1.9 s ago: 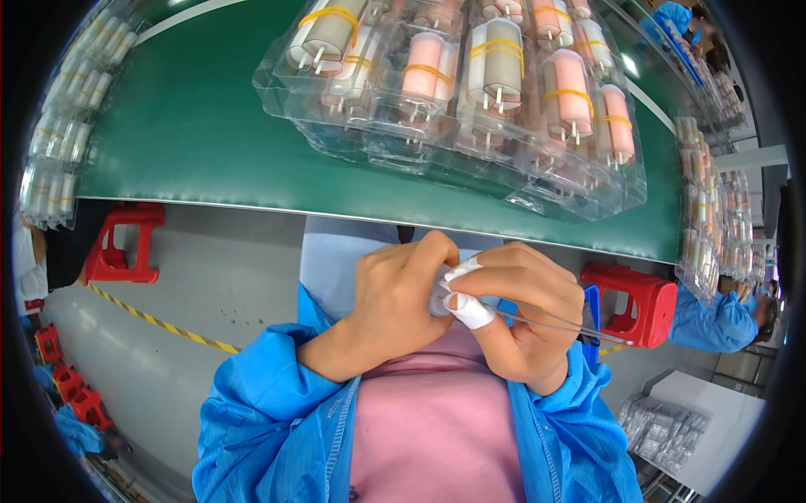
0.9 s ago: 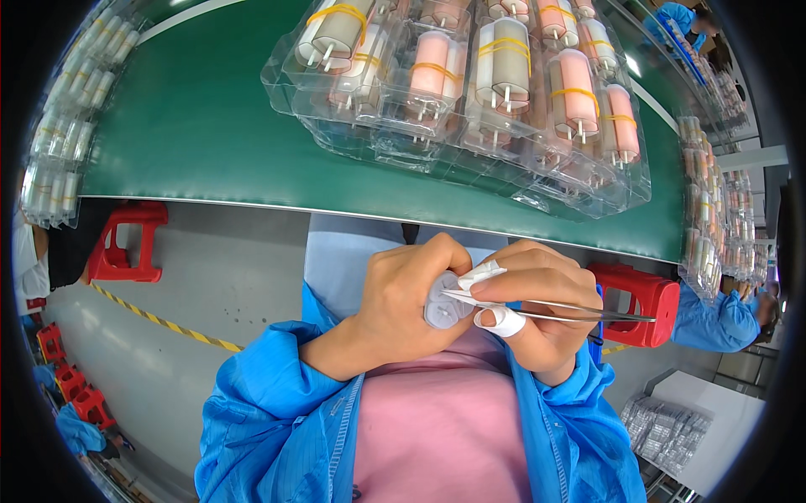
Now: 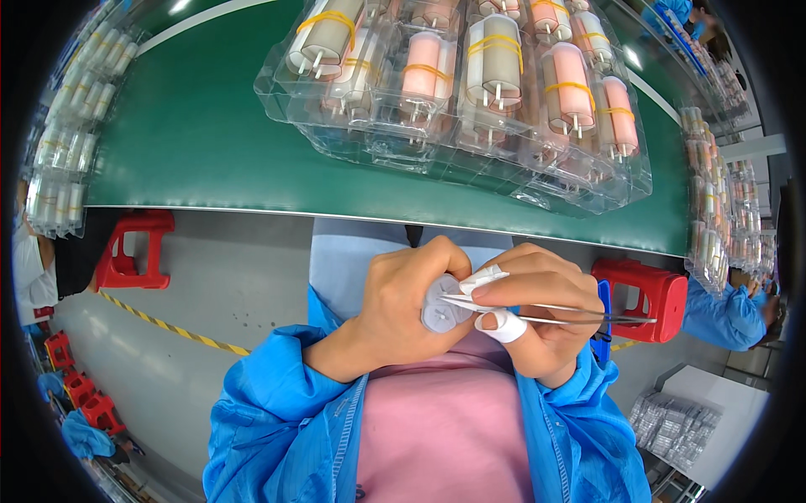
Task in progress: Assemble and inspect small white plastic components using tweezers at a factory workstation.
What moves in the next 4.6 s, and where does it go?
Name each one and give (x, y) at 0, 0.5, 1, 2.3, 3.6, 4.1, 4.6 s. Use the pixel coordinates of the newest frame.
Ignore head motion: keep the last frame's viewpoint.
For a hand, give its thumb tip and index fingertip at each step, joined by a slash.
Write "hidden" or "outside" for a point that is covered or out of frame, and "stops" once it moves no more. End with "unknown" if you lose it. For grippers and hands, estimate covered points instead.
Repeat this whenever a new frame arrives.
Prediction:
metal tweezers with white tips: (547, 312) (542, 320) (545, 323) (550, 318) (542, 324) (526, 349) (547, 328)
rubber-banded bundle of white and grey plastic tubes: (443, 303) (443, 304) (439, 306) (445, 285) (443, 286) (445, 283) (443, 290)
left hand: (481, 304)/(465, 280) (482, 303)/(463, 281) (481, 308)/(461, 288) (476, 291)/(464, 271) (474, 288)/(453, 272) (467, 273)/(451, 264) (484, 299)/(454, 275)
right hand: (468, 318)/(476, 293) (465, 319)/(470, 295) (466, 322)/(477, 300) (471, 326)/(480, 297) (464, 321)/(472, 302) (450, 322)/(462, 304) (464, 332)/(475, 309)

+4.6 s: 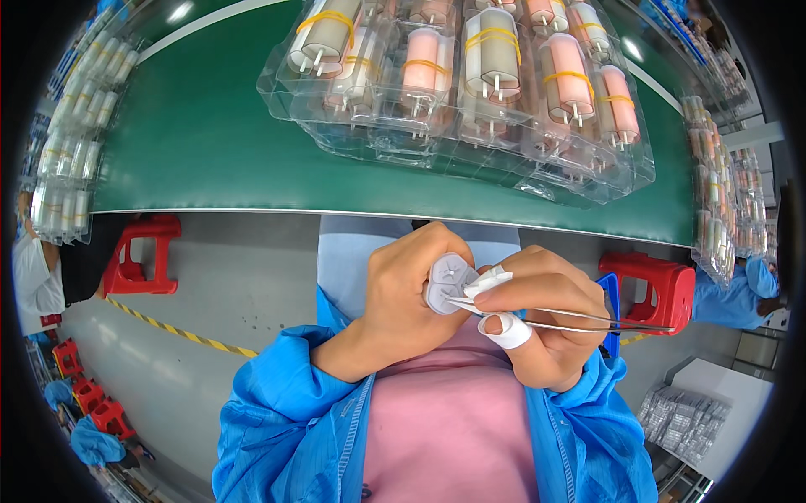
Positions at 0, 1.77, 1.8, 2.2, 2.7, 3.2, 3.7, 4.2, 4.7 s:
metal tweezers with white tips: (554, 318) (558, 301) (558, 301) (558, 304) (558, 304) (558, 302) (563, 295) (558, 310) (571, 304)
rubber-banded bundle of white and grey plastic tubes: (450, 284) (453, 297) (453, 297) (453, 297) (455, 297) (455, 295) (452, 293) (452, 297) (465, 265)
left hand: (490, 292)/(460, 269) (486, 299)/(472, 280) (486, 299)/(472, 280) (486, 300)/(471, 281) (485, 300)/(471, 281) (486, 297)/(470, 279) (481, 294)/(467, 276) (484, 299)/(471, 280) (481, 292)/(478, 237)
right hand: (471, 324)/(481, 300) (481, 305)/(488, 284) (481, 305)/(488, 284) (482, 306)/(488, 284) (483, 306)/(490, 284) (481, 300)/(484, 282) (485, 302)/(492, 277) (478, 309)/(485, 286) (488, 304)/(501, 271)

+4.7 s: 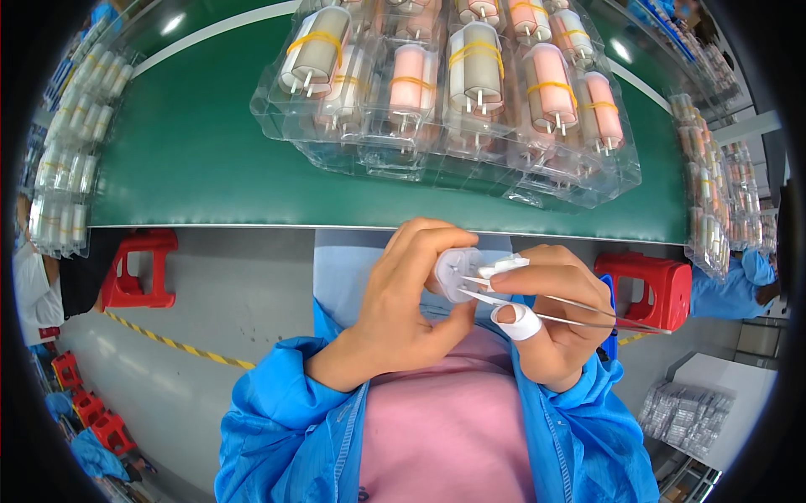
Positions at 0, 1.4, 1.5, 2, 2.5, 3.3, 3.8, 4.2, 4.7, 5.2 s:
metal tweezers with white tips: (560, 309) (546, 321) (545, 322) (545, 316) (539, 321) (543, 319) (551, 306) (550, 308) (551, 299) (550, 294)
rubber-banded bundle of white and grey plastic tubes: (457, 274) (445, 300) (445, 300) (443, 296) (442, 292) (439, 294) (444, 300) stops
left hand: (474, 300)/(468, 247) (477, 303)/(460, 286) stops
right hand: (479, 312)/(490, 280) (474, 328)/(475, 308) (473, 329)/(475, 309) (475, 324)/(474, 304) (462, 322)/(464, 303) (464, 329)/(467, 303) (478, 317)/(483, 291) (473, 312)/(474, 290) (479, 300)/(479, 284) (479, 297)/(477, 281)

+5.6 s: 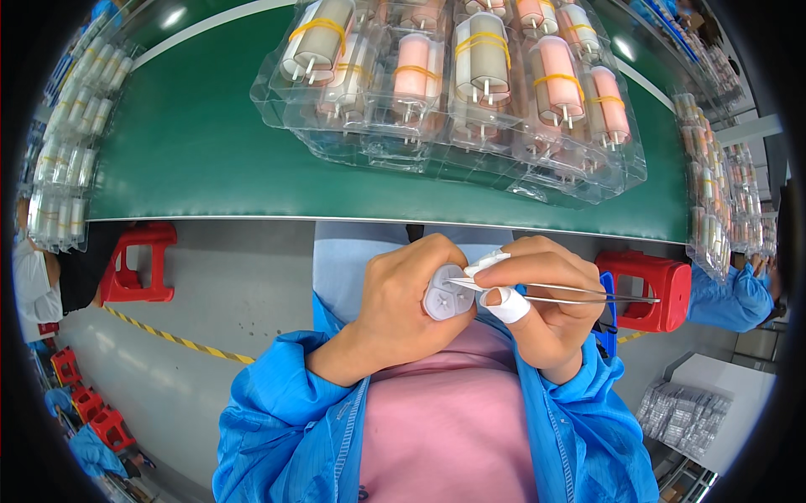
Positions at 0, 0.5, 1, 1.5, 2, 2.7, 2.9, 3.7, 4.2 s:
metal tweezers with white tips: (552, 293) (549, 301) (558, 297) (554, 303) (573, 292) (562, 309) (583, 294) (578, 294) (570, 299)
rubber-banded bundle of white and grey plastic tubes: (448, 292) (448, 292) (445, 296) (447, 296) (454, 279) (452, 289) (451, 290) (441, 281) (409, 274)
left hand: (474, 296)/(463, 276) (475, 291)/(461, 272) (475, 301)/(466, 279) (478, 298)/(465, 278) (473, 288)/(471, 255) (483, 301)/(475, 274) (484, 296)/(473, 272) (494, 307)/(467, 277) (439, 307)/(438, 239)
right hand: (483, 293)/(482, 274) (475, 296)/(475, 281) (485, 299)/(488, 277) (474, 303)/(478, 284) (496, 294)/(505, 268) (492, 316)/(499, 287) (522, 306)/(530, 274) (526, 302)/(529, 272) (504, 301)/(508, 271)

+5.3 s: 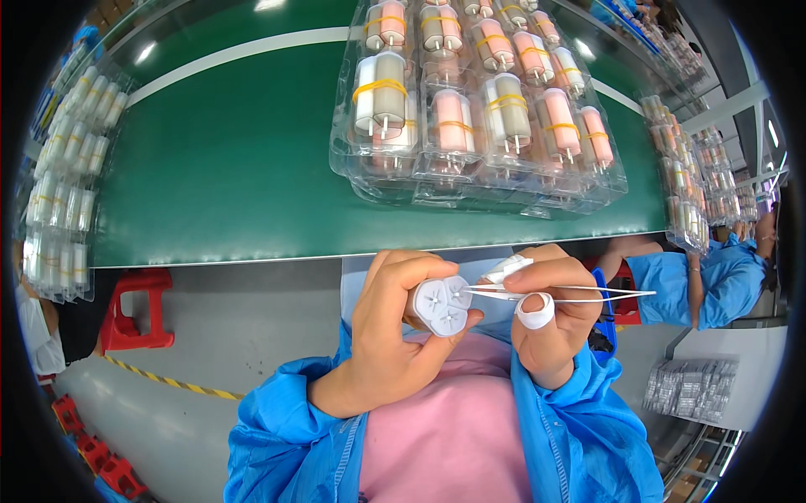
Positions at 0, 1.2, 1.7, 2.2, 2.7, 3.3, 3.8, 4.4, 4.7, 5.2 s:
metal tweezers with white tips: (558, 294) (561, 304) (563, 302) (680, 242) (650, 215) (655, 239) (566, 253) (577, 273) (579, 276) (579, 280)
rubber-banded bundle of white and grey plastic tubes: (440, 306) (450, 323) (452, 323) (301, 239) (443, 100) stops
rubber-banded bundle of white and grey plastic tubes: (505, 109) (505, 109) (505, 109) (505, 109) (505, 109) (530, 214) (476, 288) (498, 306) stops
left hand: (469, 317)/(450, 266) (480, 320)/(467, 286) (473, 316)/(462, 278) (348, 252)/(303, 168) (453, 104)/(432, 52) (555, 257)/(527, 165) (513, 296)/(500, 260) (517, 313)/(509, 295) (521, 315)/(512, 298) (523, 317)/(514, 299)
right hand: (509, 303)/(510, 279) (507, 315)/(508, 298) (513, 312)/(511, 295) (673, 224)/(662, 208) (642, 202)/(633, 192) (644, 230)/(639, 216) (530, 256)/(533, 237) (529, 299)/(527, 278) stops

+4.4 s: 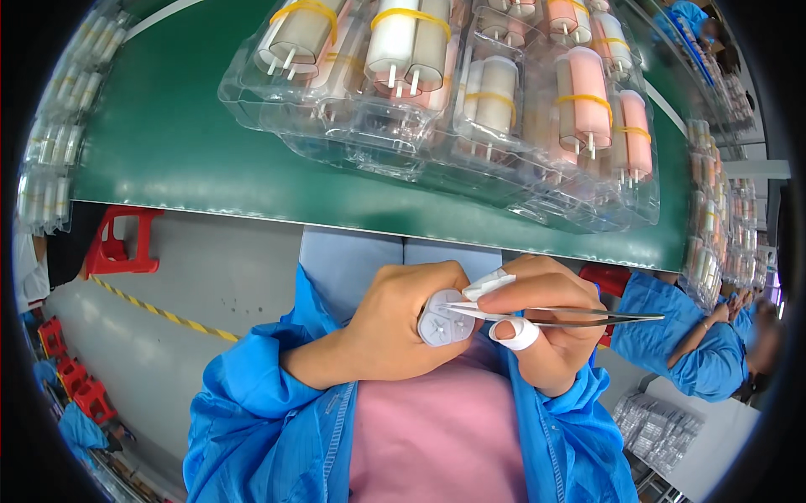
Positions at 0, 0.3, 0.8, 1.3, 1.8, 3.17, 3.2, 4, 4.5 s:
metal tweezers with white tips: (554, 316) (555, 319) (555, 324) (554, 325) (554, 332) (558, 338) (558, 339) (547, 351) (548, 350)
left hand: (471, 332)/(466, 308) (474, 335)/(468, 312) (476, 339)/(470, 314) (476, 341)/(468, 316) (474, 343)/(464, 320) (471, 345)/(465, 320) (469, 344)/(464, 319) (500, 346)/(457, 295) (466, 316)/(458, 300)
right hand: (479, 328)/(482, 302) (481, 332)/(484, 306) (481, 329)/(482, 309) (483, 328)/(482, 310) (482, 333)/(482, 316) (483, 335)/(484, 318) (482, 334)/(482, 318) (466, 347)/(474, 328) (468, 348)/(475, 333)

